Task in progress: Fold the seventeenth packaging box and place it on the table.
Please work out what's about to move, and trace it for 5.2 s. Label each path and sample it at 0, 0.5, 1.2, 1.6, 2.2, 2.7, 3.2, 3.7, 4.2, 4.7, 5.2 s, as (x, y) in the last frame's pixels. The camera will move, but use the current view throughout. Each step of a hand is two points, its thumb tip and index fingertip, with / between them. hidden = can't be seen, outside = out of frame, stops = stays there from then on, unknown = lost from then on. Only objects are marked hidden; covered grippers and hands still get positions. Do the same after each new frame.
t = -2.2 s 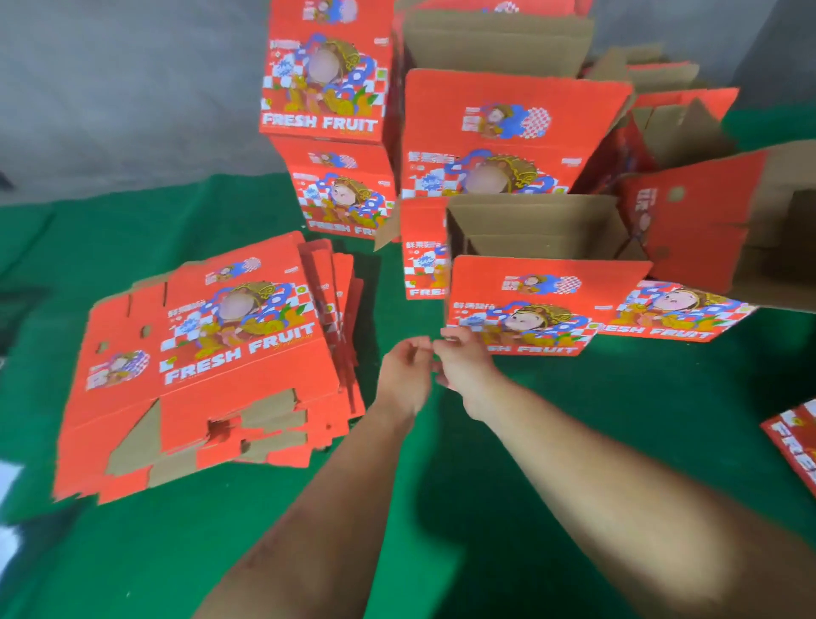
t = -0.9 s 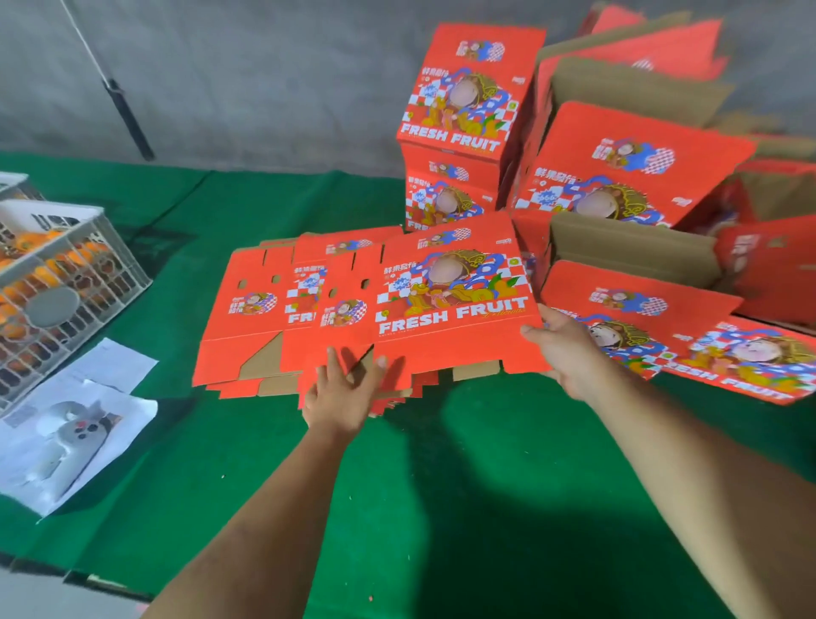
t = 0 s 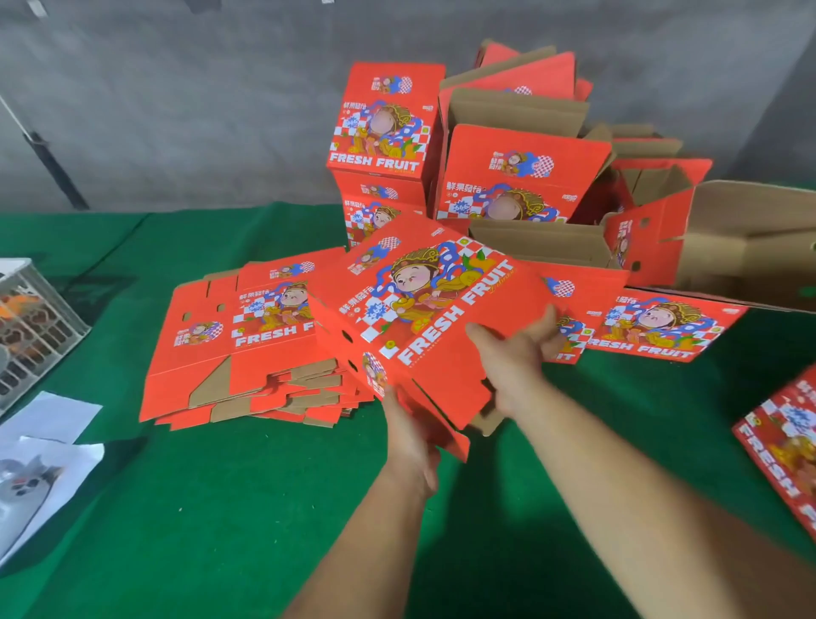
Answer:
red Fresh Fruit cardboard box: (427, 319) (426, 321) (455, 325) (480, 367) (472, 363) (475, 373) (474, 370) (471, 371) (471, 370) (469, 375) (473, 390)
left hand: (393, 385)/(438, 387) (391, 369)/(380, 371) (404, 310)/(361, 264) (416, 335)/(395, 315) (394, 334)/(398, 327) (422, 342)/(395, 381) (418, 331)/(391, 310) (398, 331)/(404, 306) (440, 308)/(428, 263) (425, 277)/(417, 271) (450, 295)/(426, 301)
right hand: (466, 329)/(533, 312) (500, 344)/(524, 295) (513, 290)/(515, 256) (477, 338)/(485, 322) (528, 321)/(548, 321) (548, 307)/(561, 281) (548, 334)/(573, 326) (499, 338)/(500, 289) (532, 341)/(578, 288) (546, 348)/(562, 306) (550, 299)/(555, 305)

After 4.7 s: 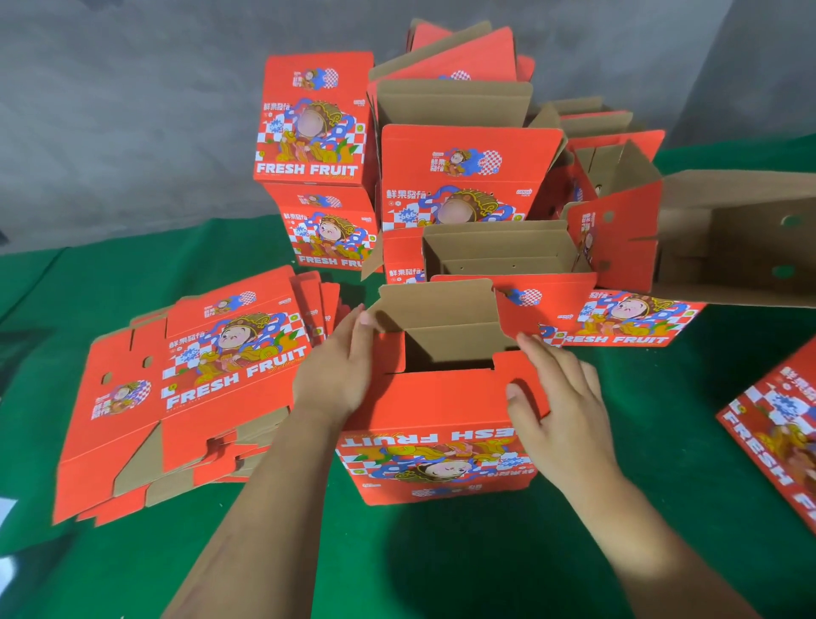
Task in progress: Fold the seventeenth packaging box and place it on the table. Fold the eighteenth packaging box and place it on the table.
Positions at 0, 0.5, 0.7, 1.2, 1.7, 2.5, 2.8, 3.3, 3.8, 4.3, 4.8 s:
red Fresh Fruit cardboard box: (440, 402) (448, 419) (452, 422) (470, 457) (531, 454) (733, 391) (739, 366) stops
red Fresh Fruit cardboard box: (191, 376) (191, 376) (191, 376) (191, 376) (191, 376) (191, 376) (191, 376) (191, 376) (191, 376) (198, 383) (270, 386)
left hand: (370, 317)/(363, 304) (402, 336)/(378, 338) (414, 366)/(351, 322) (424, 386)/(373, 368) (459, 422)/(448, 399) (640, 473)/(631, 418) (648, 407)/(646, 396) (621, 369)/(632, 368) (385, 382)/(393, 376) (270, 447)/(264, 404) (314, 463)/(289, 427)
right hand: (519, 387)/(532, 334) (516, 332)/(524, 327) (470, 380)/(518, 309) (483, 398)/(538, 346) (622, 442)/(621, 408) (692, 458)/(750, 436) (652, 399)/(734, 407) (608, 376)/(604, 375) (390, 392)/(388, 388) (290, 403)/(308, 372) (368, 400)/(360, 392)

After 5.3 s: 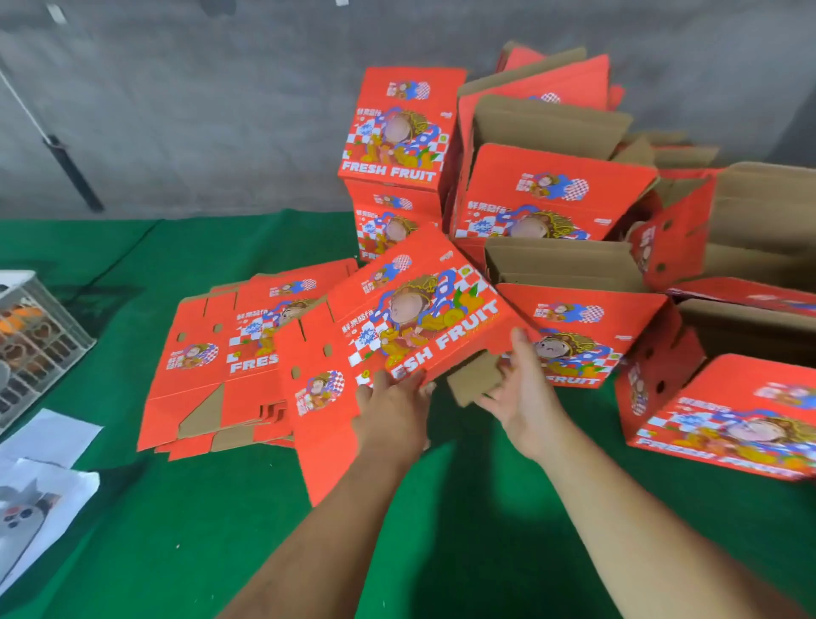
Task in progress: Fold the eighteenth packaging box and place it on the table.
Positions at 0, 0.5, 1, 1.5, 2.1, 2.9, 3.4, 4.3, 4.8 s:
red Fresh Fruit cardboard box: (389, 345) (447, 298) (591, 419) (528, 417) (518, 422) (544, 396) (546, 386) (518, 399) (530, 384)
left hand: (429, 386)/(428, 372) (539, 369)/(512, 332) (558, 368)/(505, 360) (428, 367)/(394, 379) (436, 369)/(414, 349) (449, 345)/(433, 314) (423, 353)/(383, 309) (476, 364)/(484, 330) (479, 351)/(464, 295)
right hand: (501, 332)/(485, 342) (545, 374)/(531, 366) (631, 326)/(598, 320) (565, 312)/(540, 302) (609, 317)/(581, 296) (624, 375)/(632, 368) (614, 389)/(664, 371) (494, 400)/(525, 318) (575, 389)/(591, 354)

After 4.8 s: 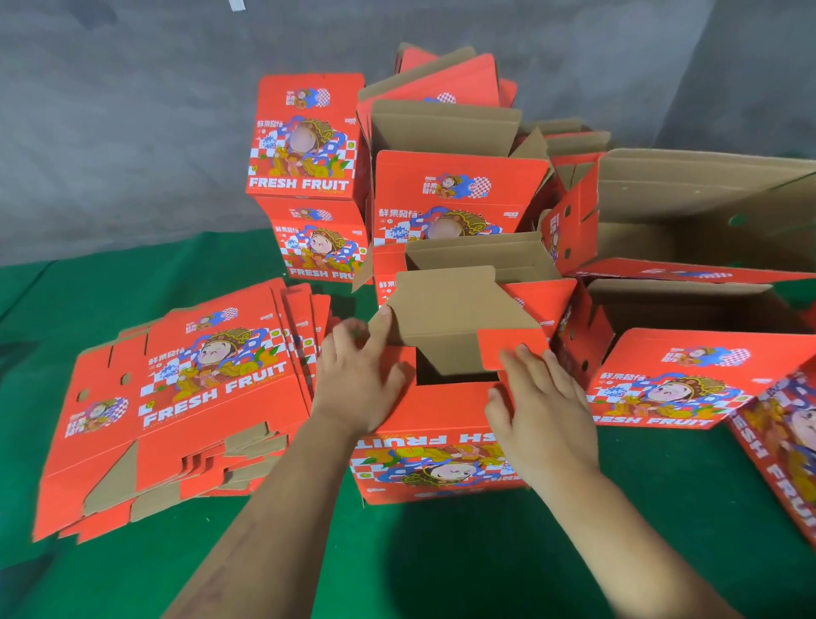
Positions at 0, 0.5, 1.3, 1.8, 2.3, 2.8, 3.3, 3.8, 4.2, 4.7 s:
red Fresh Fruit cardboard box: (446, 396) (451, 419) (459, 428) (433, 414) (423, 386) (458, 310) (494, 156) (519, 176) (492, 221) (514, 216)
left hand: (404, 363)/(381, 308) (409, 364)/(396, 366) (348, 359)/(403, 399) (347, 402)/(358, 382) (361, 450)/(324, 404) (365, 366)/(337, 303) (392, 204)/(378, 190) (428, 219)/(403, 216) (384, 318)/(362, 293) (442, 287)/(399, 250)
right hand: (497, 389)/(510, 349) (502, 337)/(521, 314) (560, 327)/(552, 322) (515, 385)/(504, 367) (513, 434)/(513, 381) (551, 311)/(571, 292) (572, 182)/(588, 173) (483, 257)/(493, 232) (386, 337)/(368, 325) (529, 282)/(577, 274)

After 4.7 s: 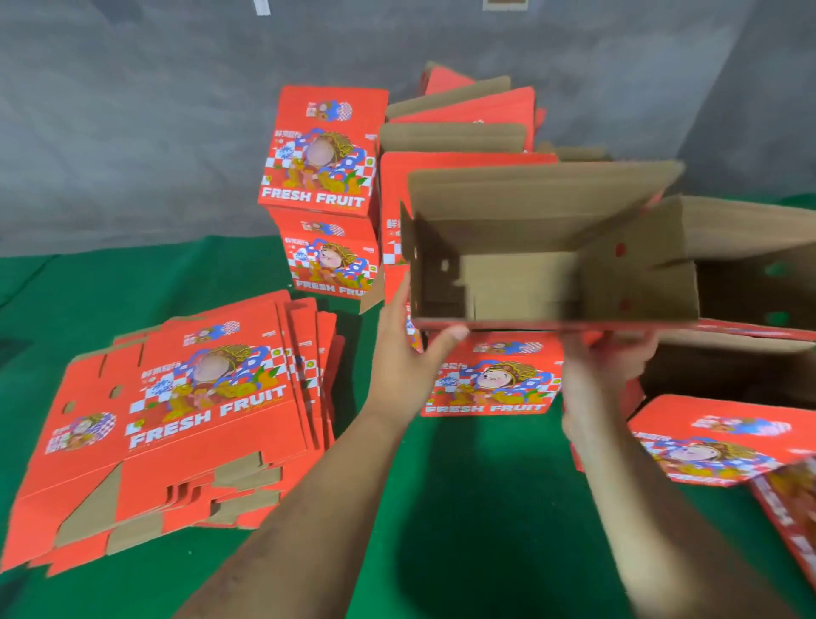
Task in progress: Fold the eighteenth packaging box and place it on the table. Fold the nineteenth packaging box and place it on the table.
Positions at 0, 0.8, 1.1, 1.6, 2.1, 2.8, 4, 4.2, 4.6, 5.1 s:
red Fresh Fruit cardboard box: (542, 255) (512, 241) (531, 250) stops
red Fresh Fruit cardboard box: (166, 415) (166, 415) (166, 415) (166, 415) (166, 415) (188, 424) (359, 449) (383, 462) (359, 455) (370, 449)
left hand: (463, 330)/(418, 284) (444, 240)/(409, 234) (452, 286)/(436, 257) (463, 316)/(468, 318) (293, 407)/(287, 394) (335, 470)/(323, 439) (248, 511)/(262, 516) (278, 523)/(304, 552) (260, 493)/(313, 487) (319, 458)/(270, 465)
right hand: (556, 328)/(606, 322) (550, 251)/(607, 256) (574, 276)/(653, 248) (488, 355)/(505, 313) (315, 427)/(315, 409) (303, 428)/(302, 423) (485, 462)/(472, 443) (500, 435)/(504, 425) (453, 430)/(471, 402) (448, 455)/(461, 394)

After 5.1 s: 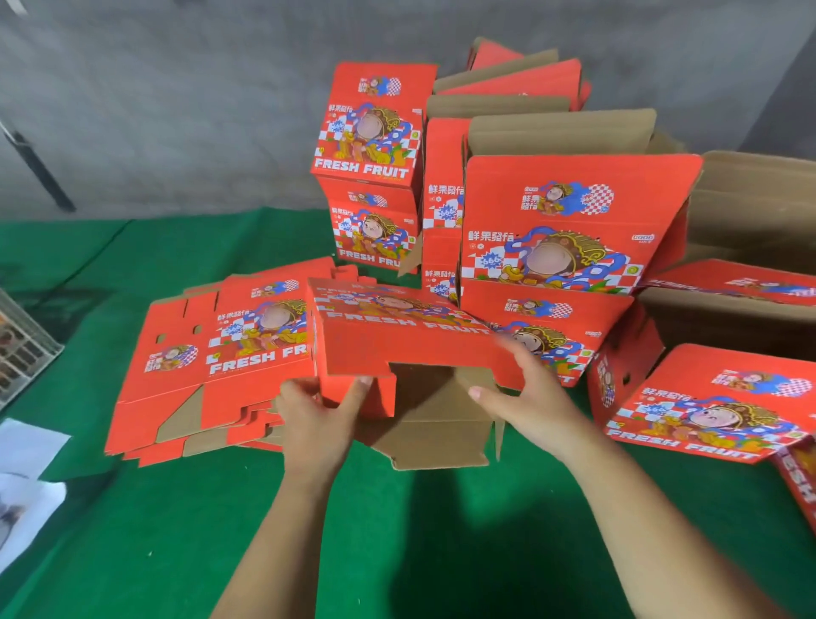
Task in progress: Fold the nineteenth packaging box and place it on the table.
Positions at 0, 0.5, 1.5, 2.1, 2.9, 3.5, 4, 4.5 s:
red Fresh Fruit cardboard box: (408, 364) (449, 381) (435, 349) (473, 379) (468, 372) (462, 377) (463, 376) (462, 393)
left hand: (364, 376)/(321, 384) (384, 359)/(337, 335) (426, 386)/(417, 406) (410, 357)/(358, 322) (390, 338)/(382, 346) (414, 363)/(404, 344) (419, 329)/(391, 275) (406, 306)/(398, 331)
right hand: (474, 385)/(489, 339) (527, 340)/(527, 344) (453, 377)/(512, 336) (573, 351)/(580, 296) (601, 298)/(625, 287) (492, 361)/(502, 306) (523, 370)/(544, 315) (534, 324)/(532, 336)

